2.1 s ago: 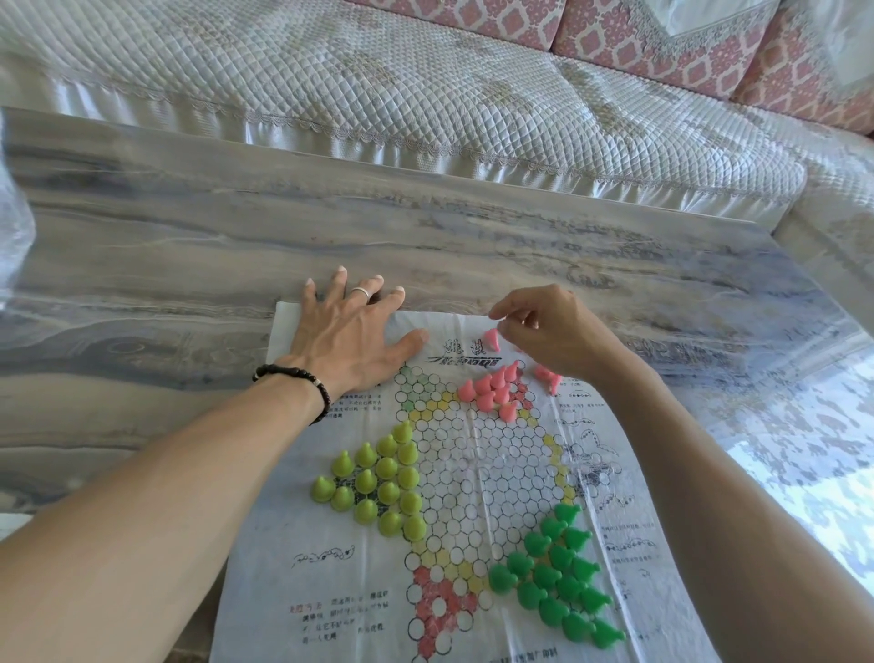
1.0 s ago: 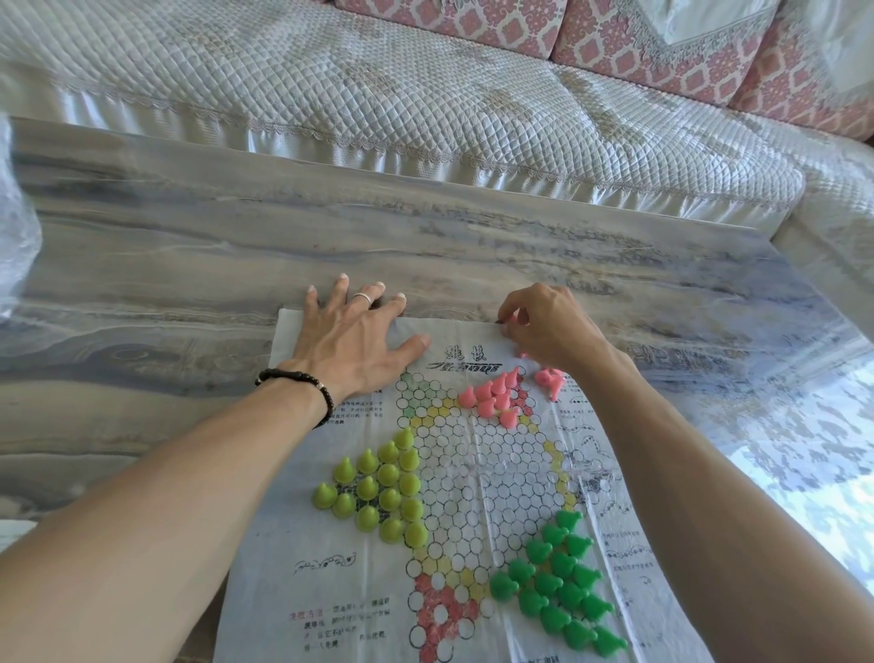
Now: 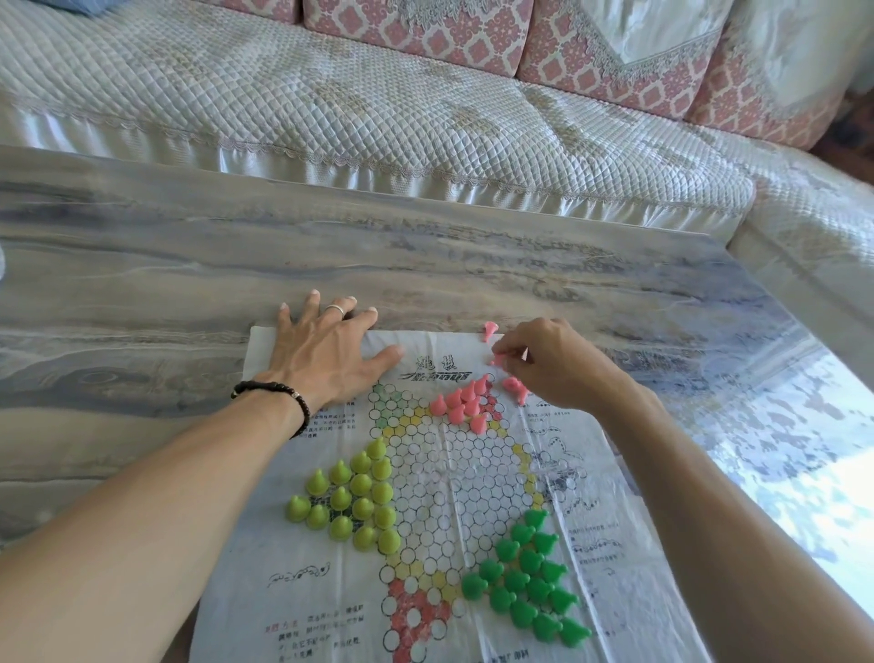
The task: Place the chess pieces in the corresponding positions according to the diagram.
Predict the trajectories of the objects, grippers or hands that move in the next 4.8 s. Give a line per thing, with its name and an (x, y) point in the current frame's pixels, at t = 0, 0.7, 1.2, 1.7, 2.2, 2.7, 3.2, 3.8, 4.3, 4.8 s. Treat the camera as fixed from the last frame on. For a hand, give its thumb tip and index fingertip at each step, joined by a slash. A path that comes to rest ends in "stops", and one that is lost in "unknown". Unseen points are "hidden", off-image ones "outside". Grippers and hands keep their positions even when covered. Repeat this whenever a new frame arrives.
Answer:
pink game peg: hidden hidden (489, 332) (489, 332) (489, 332) (489, 332) (489, 332) (489, 332) (489, 332) (468, 331)
pink game peg: (489, 331) (489, 331) (489, 331) (489, 331) (489, 331) (489, 331) (473, 322) (498, 383) stops
pink game peg: hidden hidden (511, 349) (493, 402) (486, 402) (485, 400) (485, 400) hidden hidden hidden
right hand: (508, 352)/(511, 367) (518, 344)/(504, 335) (515, 350)/(508, 346) (493, 398)/(491, 393) (493, 399)/(489, 388) (508, 338)/(500, 331) (475, 316)/(473, 312) (502, 377)/(496, 375) (516, 368)/(500, 354) (475, 327)/(472, 324)

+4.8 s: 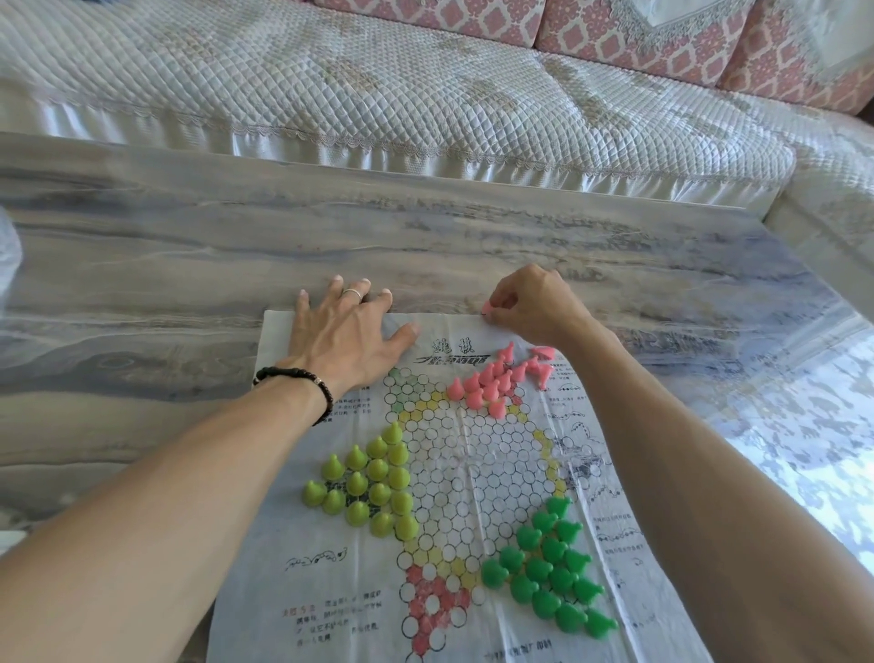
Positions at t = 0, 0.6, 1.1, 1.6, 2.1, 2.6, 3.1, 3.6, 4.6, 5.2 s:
pink game peg: (488, 312) (542, 334) stops
pink game peg: hidden hidden hidden hidden hidden (555, 370) (564, 387) (539, 416) (521, 393) (521, 393)
right hand: (494, 309)/(491, 306) (546, 351)/(541, 353) (532, 383)/(528, 384) (539, 322)/(503, 334) (546, 338)/(528, 338) (544, 369)/(559, 341) (568, 382)/(559, 392) (544, 407)/(553, 403) (529, 381)/(522, 375) (542, 369)/(533, 336)

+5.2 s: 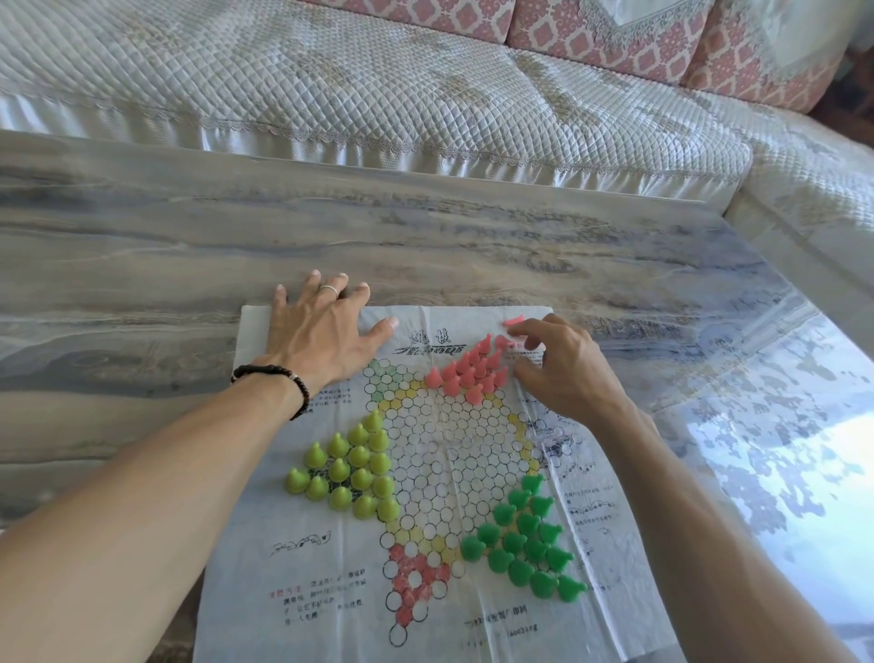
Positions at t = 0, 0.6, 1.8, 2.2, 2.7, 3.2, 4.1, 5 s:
pink game peg: (523, 332) (523, 332) (523, 332) (523, 332) (530, 361) (530, 408) (489, 401) (489, 401)
pink game peg: (503, 343) (536, 343) (503, 393) stops
right hand: (515, 356)/(507, 326) (542, 339)/(535, 343) (513, 381)/(507, 386) (535, 336)/(523, 313) (536, 357)/(527, 352) (532, 401)/(537, 397) (514, 342)/(505, 344) (536, 320)/(532, 338)

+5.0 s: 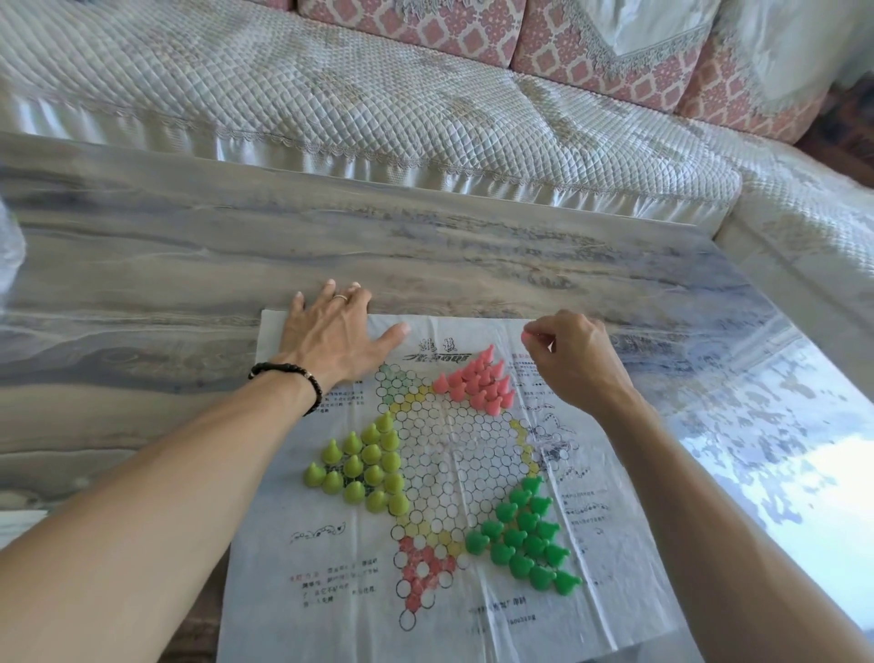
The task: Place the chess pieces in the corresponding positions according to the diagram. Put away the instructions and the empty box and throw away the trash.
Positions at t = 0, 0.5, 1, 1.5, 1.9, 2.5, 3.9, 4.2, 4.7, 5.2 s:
pink game peg: (527, 335) (518, 434) (516, 438) hidden hidden hidden hidden hidden hidden hidden
yellow-green printed box lid: hidden hidden hidden outside outside outside outside outside outside (21, 494)
left hand: (405, 324)/(364, 292) (388, 340)/(351, 301) (385, 348)/(350, 306) (305, 434)/(275, 359) outside outside outside outside outside outside
right hand: (537, 331)/(533, 348) (517, 409)/(524, 413) (515, 418)/(516, 415) (421, 451)/(442, 374) (124, 571)/(146, 466) outside/(4, 514) outside outside outside outside

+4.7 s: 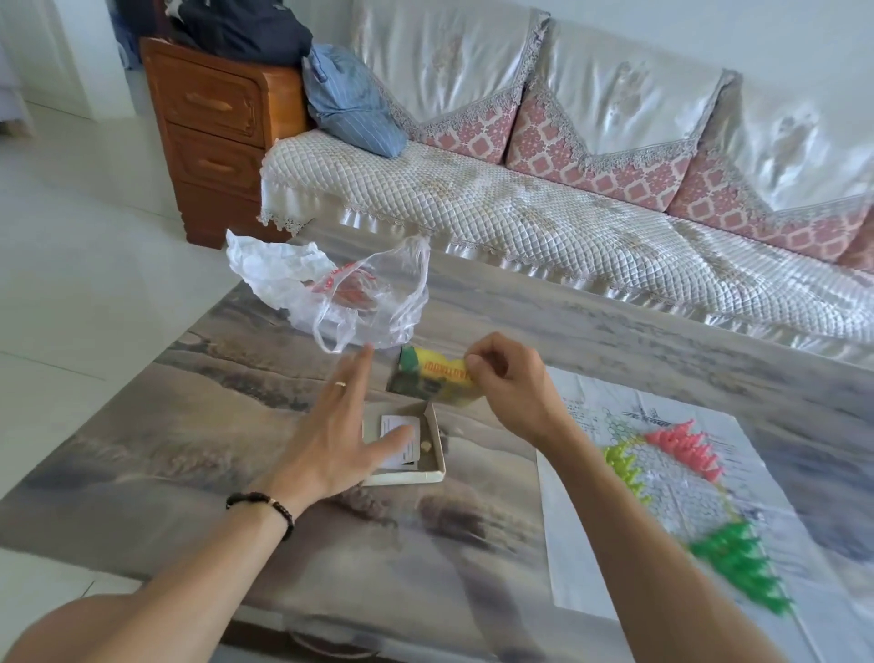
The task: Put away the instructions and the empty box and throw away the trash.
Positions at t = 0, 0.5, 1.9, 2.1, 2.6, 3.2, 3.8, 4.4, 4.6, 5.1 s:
white cardboard box tray: (402, 444) (406, 478) hidden hidden hidden hidden hidden hidden hidden hidden
yellow-green printed box lid: (437, 375) (413, 430) (403, 453) (403, 454) (400, 437) (408, 444) (411, 436) (334, 410) (253, 377) (232, 361)
left hand: (417, 427)/(371, 340) (411, 399)/(375, 410) (404, 454)/(380, 407) (406, 465)/(379, 402) (401, 443)/(375, 406) (406, 451)/(379, 399) (410, 474)/(393, 411) (313, 442)/(314, 396) (227, 406)/(228, 364) (224, 353)/(224, 308)
right hand: (471, 357)/(466, 368) (438, 388)/(427, 405) (429, 446)/(432, 447) (428, 449)/(432, 448) (428, 425)/(432, 450) (427, 454)/(437, 477) (435, 485)/(434, 420) (345, 447)/(351, 394) (261, 406)/(266, 362) (281, 344)/(302, 308)

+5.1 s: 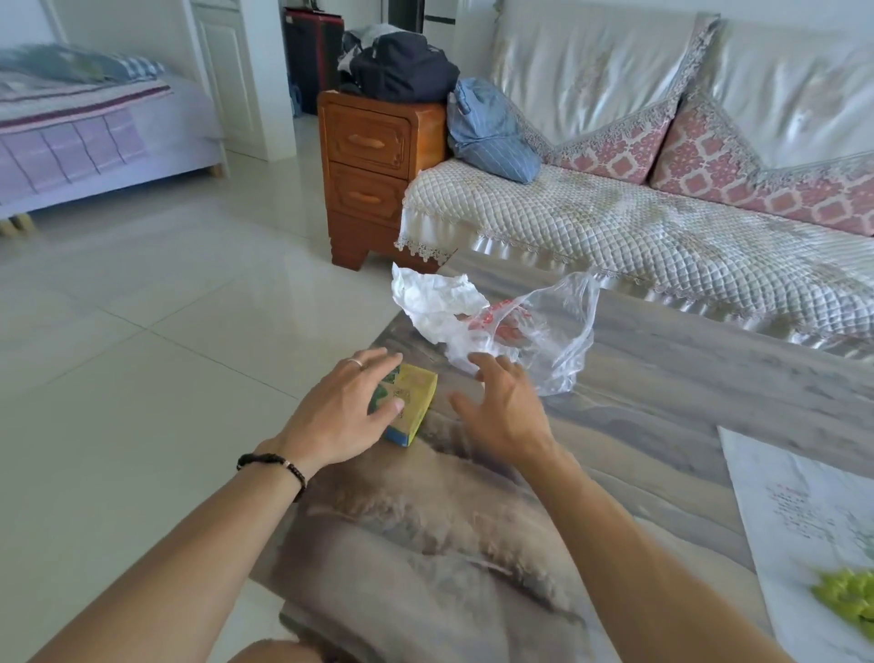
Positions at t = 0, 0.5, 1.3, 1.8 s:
clear plastic bag with red print: (533, 332) (512, 345) outside hidden
crumpled white tissue: (437, 302) (437, 292) (797, 416) hidden
left hand: (400, 395)/(400, 348) (439, 332)/(457, 299) (786, 398)/(774, 409) unknown
right hand: (451, 390)/(470, 352) (509, 361)/(510, 348) outside unknown

